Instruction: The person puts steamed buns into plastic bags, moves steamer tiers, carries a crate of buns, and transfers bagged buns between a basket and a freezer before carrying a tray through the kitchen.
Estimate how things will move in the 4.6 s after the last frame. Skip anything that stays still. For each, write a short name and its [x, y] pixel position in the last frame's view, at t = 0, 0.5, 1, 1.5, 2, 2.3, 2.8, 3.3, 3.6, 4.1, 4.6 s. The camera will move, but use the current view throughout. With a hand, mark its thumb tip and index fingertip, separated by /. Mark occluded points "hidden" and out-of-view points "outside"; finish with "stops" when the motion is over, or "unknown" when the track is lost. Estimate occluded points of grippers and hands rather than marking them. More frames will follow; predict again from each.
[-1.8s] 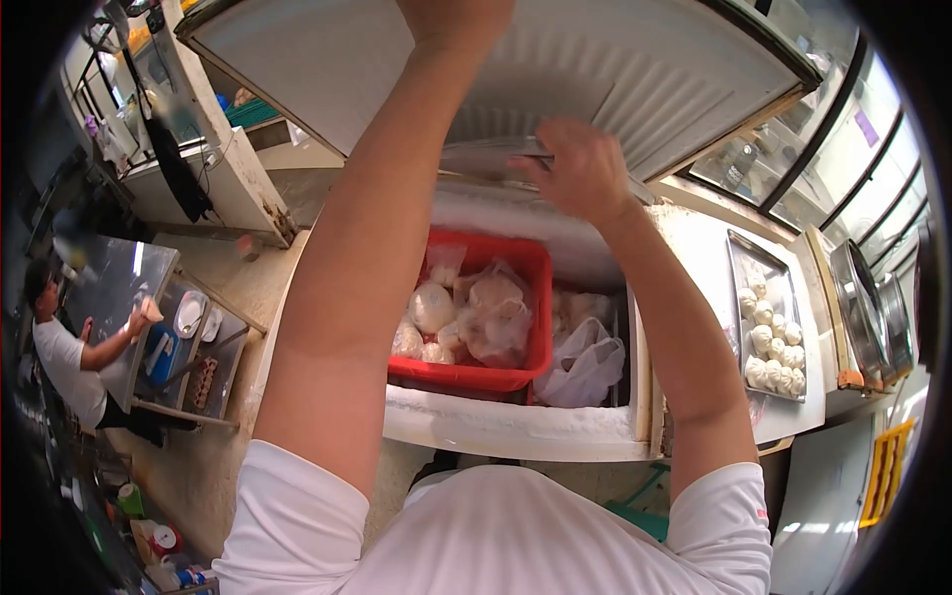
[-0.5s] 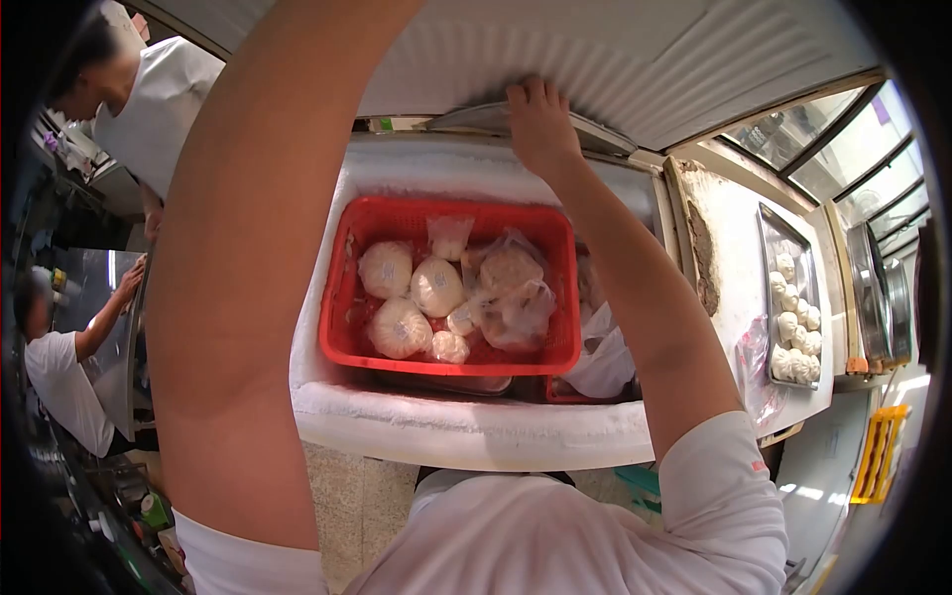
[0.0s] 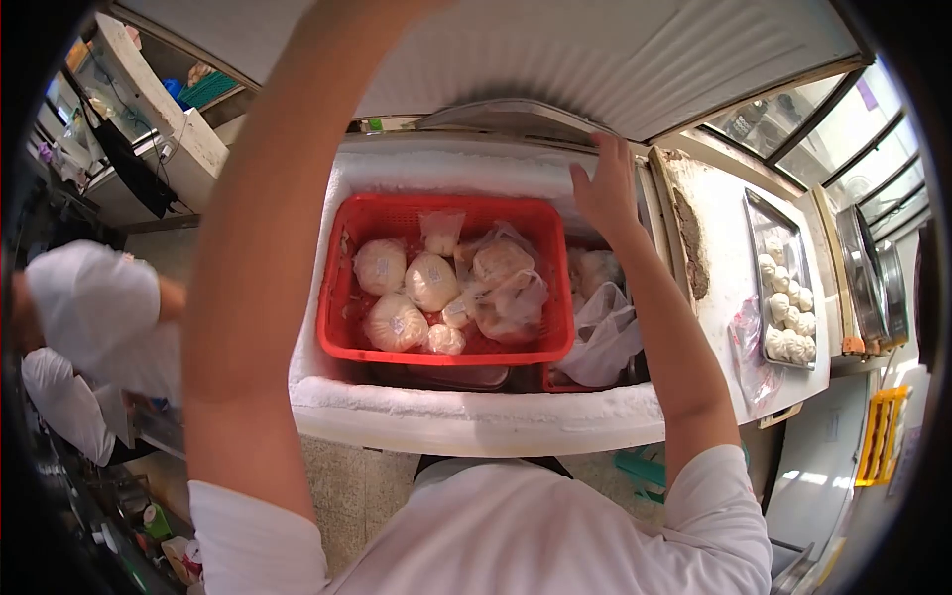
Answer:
red perforated plastic basket: [445, 281] [448, 281] [445, 281] [444, 283] [445, 281] [446, 282] [339, 352] [289, 377] [292, 381] stops
large translucent bag of food: [504, 284] [504, 284] [504, 284] [504, 284] [504, 284] [504, 284] [504, 284] [504, 284] [504, 284] [504, 284] [415, 332]

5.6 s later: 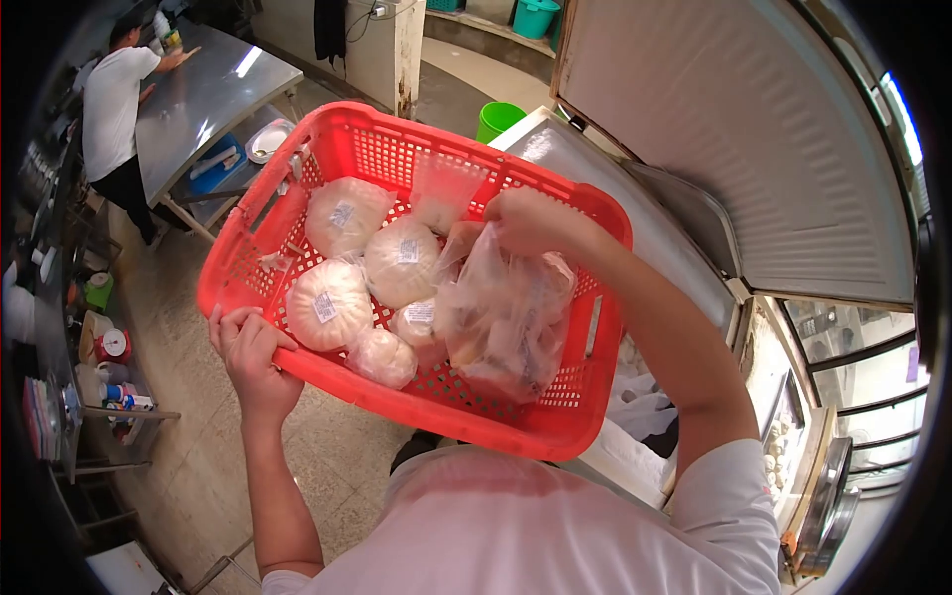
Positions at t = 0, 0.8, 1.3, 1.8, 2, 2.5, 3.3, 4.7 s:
red perforated plastic basket: [416, 280] [453, 298] [468, 296] [519, 326] [559, 334] [558, 328] [586, 337] [522, 297]
large translucent bag of food: [503, 305] [560, 279] [753, 350] [799, 409] [796, 410] [771, 417] [777, 413] hidden
left hand: [298, 341]/[285, 350] [293, 340]/[282, 345] [295, 359]/[297, 324] [445, 466]/[453, 407] [511, 464]/[514, 415] [519, 421]/[516, 400] [582, 460]/[573, 422] [569, 454]/[562, 428]
right hand: [503, 231]/[499, 227] [656, 204]/[635, 210] [901, 306]/[900, 319] [868, 404]/[867, 394] [850, 412]/[852, 403] [814, 427]/[812, 427] [837, 389]/[835, 392] [678, 388]/[676, 381]

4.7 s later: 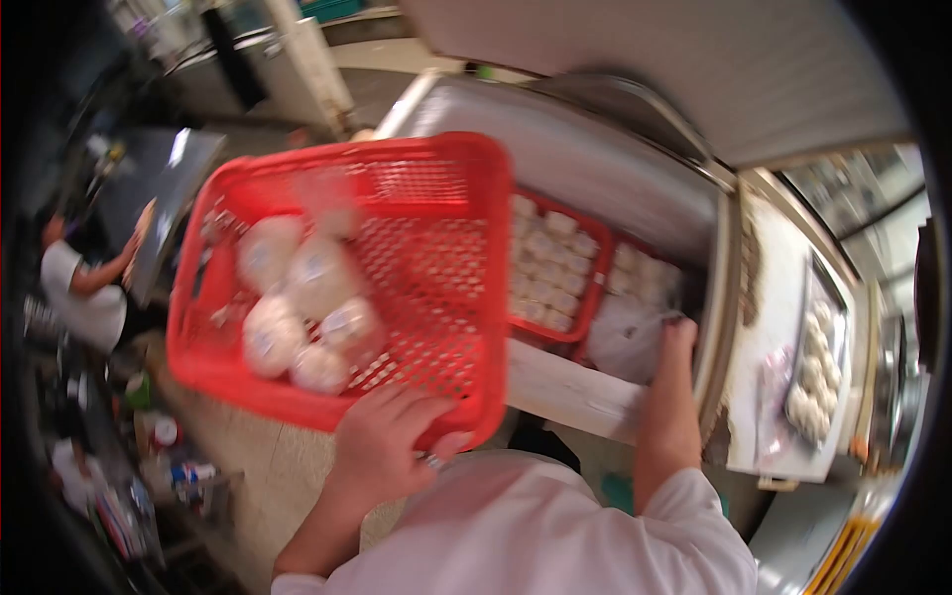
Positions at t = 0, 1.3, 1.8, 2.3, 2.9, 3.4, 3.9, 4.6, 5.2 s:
red perforated plastic basket: [350, 286] [282, 307] [327, 296] [369, 273] [373, 274] [345, 297] [328, 300] [322, 304] [305, 314]
labelled packet of small buns: [330, 207] [330, 207] [330, 207] [330, 207] [330, 207] [330, 207] [335, 209] [408, 250] [400, 281]
left hand: [462, 437]/[444, 409] [248, 392]/[248, 396] [252, 388]/[253, 392] [306, 352]/[302, 354] [312, 355]/[306, 355] [262, 355]/[259, 352] [326, 214]/[309, 204] [358, 193]/[384, 196] [342, 242]/[369, 239]
right hand: [687, 305]/[683, 297] [334, 335]/[330, 298] [408, 344]/[404, 303] [429, 407]/[440, 390] [443, 412]/[455, 394] [429, 410]/[430, 386] [421, 405]/[422, 385] [433, 390]/[430, 386] [413, 384]/[398, 338]

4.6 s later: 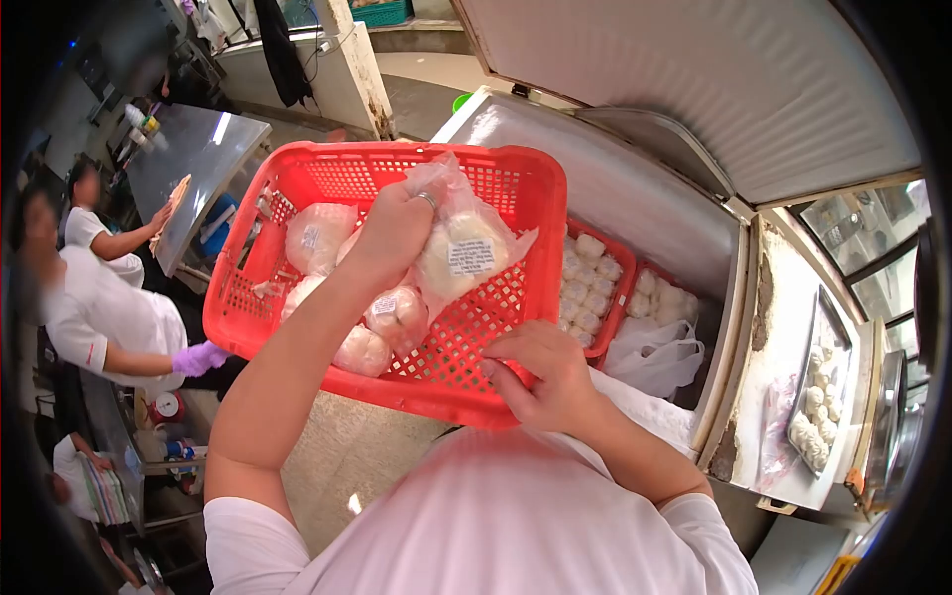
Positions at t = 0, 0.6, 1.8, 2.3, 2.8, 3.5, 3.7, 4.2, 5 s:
red perforated plastic basket: [390, 280] [373, 286] [429, 297] [450, 288] [426, 269] [369, 272] [365, 268] [370, 265] [418, 266]
labelled packet of small buns: [467, 245] [458, 271] [563, 284] [794, 395] [798, 370] hidden hidden hidden hidden
small bagged bun: [361, 351] [361, 351] [361, 351] [361, 351] [361, 351] [365, 350] [382, 354] [416, 334] [755, 237]
left hand: [441, 184]/[462, 191] [422, 224]/[446, 225] [453, 436]/[454, 363] [521, 455]/[523, 404] [537, 416]/[529, 399] [315, 372]/[290, 347] [313, 370]/[291, 348] [311, 377]/[292, 354] [439, 372]/[477, 326]
right hand: [493, 363]/[493, 357] [482, 350]/[494, 297] [615, 316]/[624, 277] [812, 384]/[811, 393] [811, 357]/[810, 359] [373, 353]/[347, 325] [386, 358]/[353, 334] [418, 346]/[393, 307] [710, 299]/[780, 220]

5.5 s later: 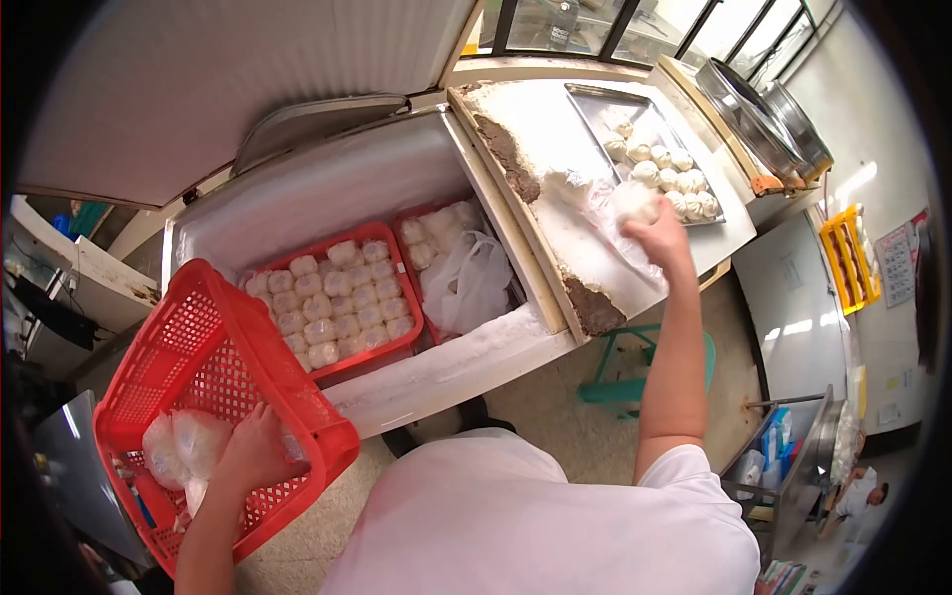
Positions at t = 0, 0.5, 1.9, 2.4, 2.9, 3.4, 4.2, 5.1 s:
red perforated plastic basket: [220, 416] [220, 416] [208, 449] [211, 435] [213, 461] [207, 420] stops
small bagged bun with label: [290, 443] [218, 447] hidden hidden hidden hidden hidden hidden
large smooth bagged bun: [202, 440] [202, 440] [202, 440] [199, 448] [159, 366] [537, 108] [547, 121] [547, 121]
large pleated bagged bun: [198, 495] [198, 495] [198, 495] [198, 495] [198, 495] [198, 495] [211, 506] [187, 478]
left hand: [308, 464]/[286, 404] [237, 440]/[175, 383] [158, 577]/[148, 577] [169, 563]/[157, 563] [261, 546]/[238, 531] [309, 479]/[291, 474] [193, 511]/[181, 496] [200, 506]/[163, 469]
right hand: [625, 226]/[653, 196] [596, 212]/[636, 182] [153, 429]/[142, 381] [176, 479]/[178, 452] [108, 353]/[135, 315] [529, 86]/[552, 93] [288, 211]/[278, 175] [231, 332]/[219, 305]

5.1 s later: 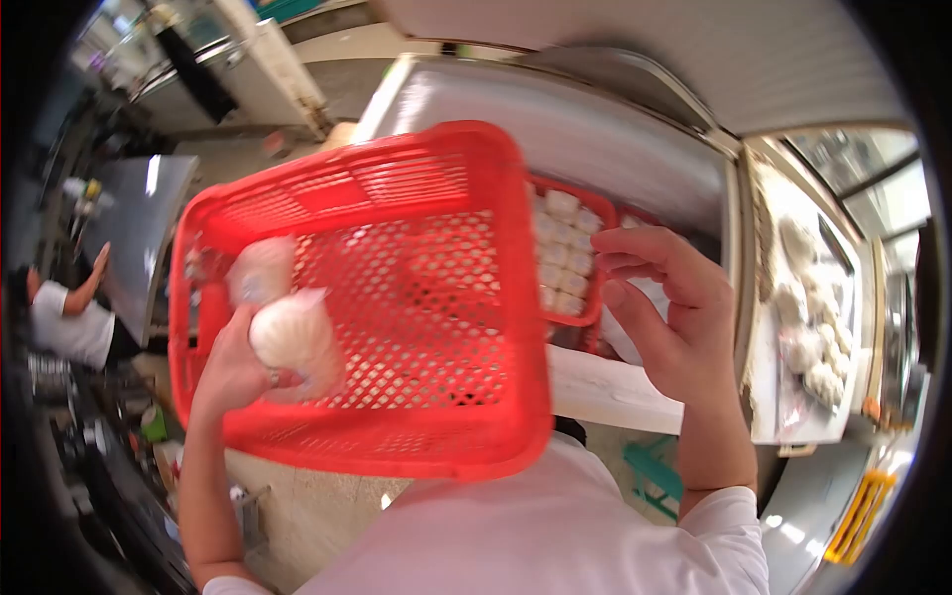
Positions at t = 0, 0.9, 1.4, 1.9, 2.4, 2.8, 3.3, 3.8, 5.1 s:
red perforated plastic basket: [361, 305] [361, 305] [361, 305] [361, 305] [361, 305] [361, 305] [361, 305] [361, 305] [601, 360]
large wrapped bun: [262, 274] [263, 280] [317, 285] [868, 298] [841, 246] [831, 252] [831, 252] [831, 252] hidden
large pleated bagged bun: [296, 342] [197, 417] [207, 426] [493, 502] [767, 392] [837, 325] [846, 278] [886, 334] hidden
left hand: [294, 385]/[267, 315] [207, 452]/[163, 430] [220, 481]/[176, 431] [493, 563]/[408, 460] [762, 409]/[725, 360] [821, 324]/[800, 294] [811, 375]/[811, 327] [721, 479]/[718, 452] [338, 512]/[315, 466]
right hand: [605, 290]/[608, 246] [252, 321]/[241, 257] [270, 319]/[275, 247] [894, 322]/[873, 271] [843, 240]/[842, 233] [830, 360]/[861, 292] [847, 270]/[858, 279] [839, 264]/[840, 236] outside

